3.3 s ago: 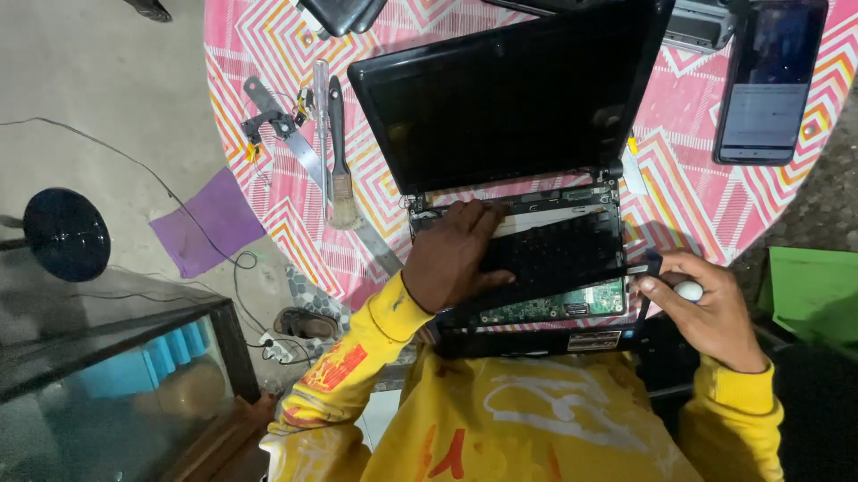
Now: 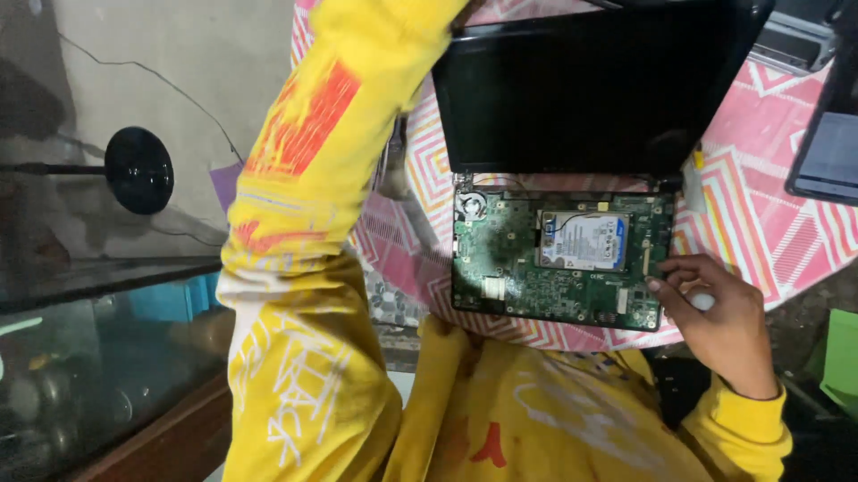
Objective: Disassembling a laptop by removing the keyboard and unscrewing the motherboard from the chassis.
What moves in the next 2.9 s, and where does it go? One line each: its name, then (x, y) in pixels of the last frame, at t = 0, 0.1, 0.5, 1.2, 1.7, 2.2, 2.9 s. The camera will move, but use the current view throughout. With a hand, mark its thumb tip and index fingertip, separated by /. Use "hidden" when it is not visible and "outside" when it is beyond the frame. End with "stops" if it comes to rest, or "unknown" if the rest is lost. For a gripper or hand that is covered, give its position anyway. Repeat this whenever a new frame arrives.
open black laptop: (568, 181) (568, 181) (556, 187) (561, 184) (560, 180) (548, 187) (553, 191)
long screwdriver with blue and white handle: (701, 300) (701, 302) (694, 295) (701, 286) (708, 279) (701, 281) (700, 284)

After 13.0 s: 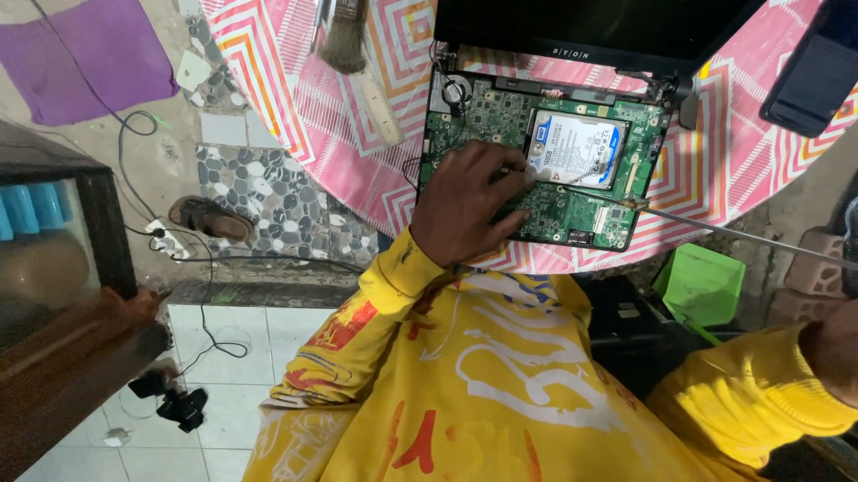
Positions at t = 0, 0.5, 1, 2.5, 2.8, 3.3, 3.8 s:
long screwdriver with blue and white handle: hidden hidden (787, 254) (677, 171) (677, 169) (680, 169) (673, 158)
left hand: (527, 208)/(526, 183) (528, 205)/(521, 184) (537, 208)/(532, 177) (603, 207)/(647, 151) (590, 189)/(633, 140) (590, 160)/(622, 106) (608, 134)/(619, 95)

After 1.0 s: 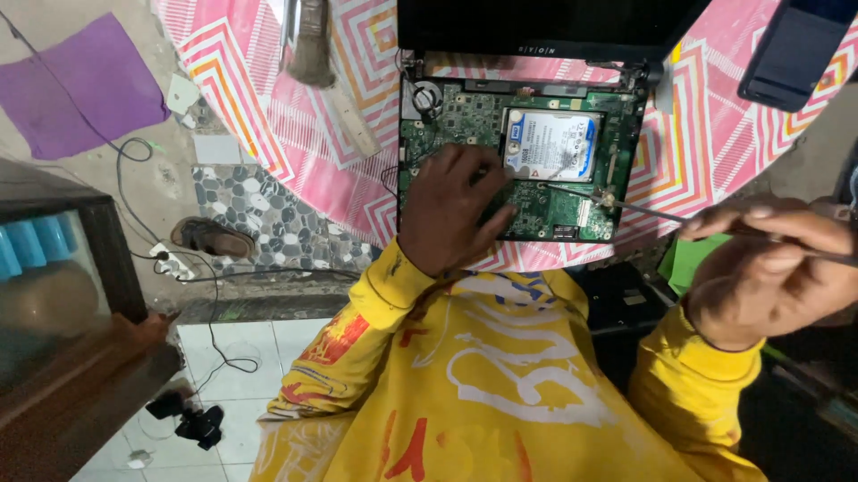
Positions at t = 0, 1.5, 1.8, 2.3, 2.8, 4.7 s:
long screwdriver with blue and white handle: (764, 237) (658, 157) (658, 155) (661, 155) (653, 145) hidden
left hand: (516, 207)/(507, 176) (585, 200)/(623, 141) (569, 184)/(607, 131) (565, 154)/(593, 97) (581, 127)/(587, 87) (550, 234)/(555, 206)
right hand: (796, 258)/(793, 217) (638, 153)/(652, 159) (637, 157)/(649, 166) (641, 154)/(647, 178) (646, 148)/(651, 182) unknown

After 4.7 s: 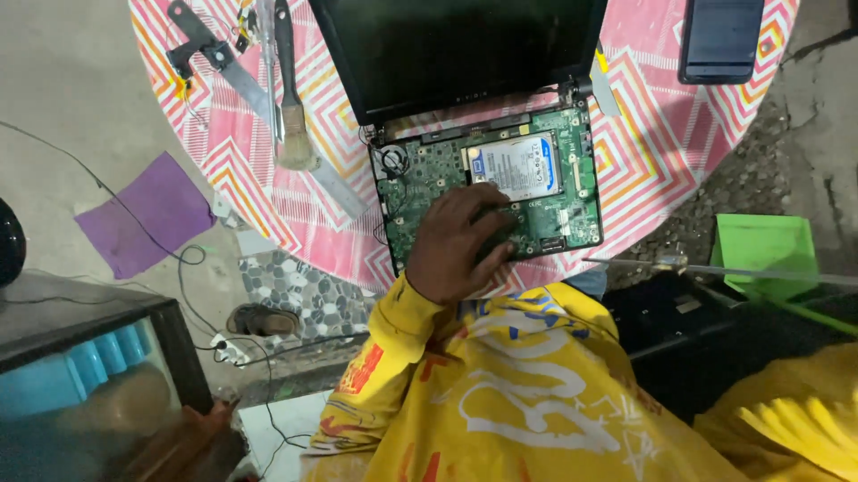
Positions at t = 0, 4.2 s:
left hand: (513, 247)/(513, 222) (541, 220)/(527, 199)

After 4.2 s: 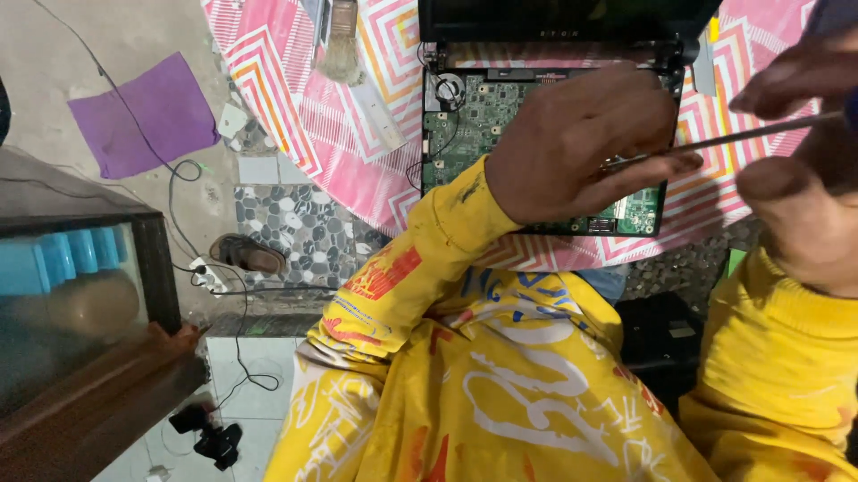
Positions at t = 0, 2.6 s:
left hand: (685, 160)/(664, 134) (581, 187)/(574, 172)

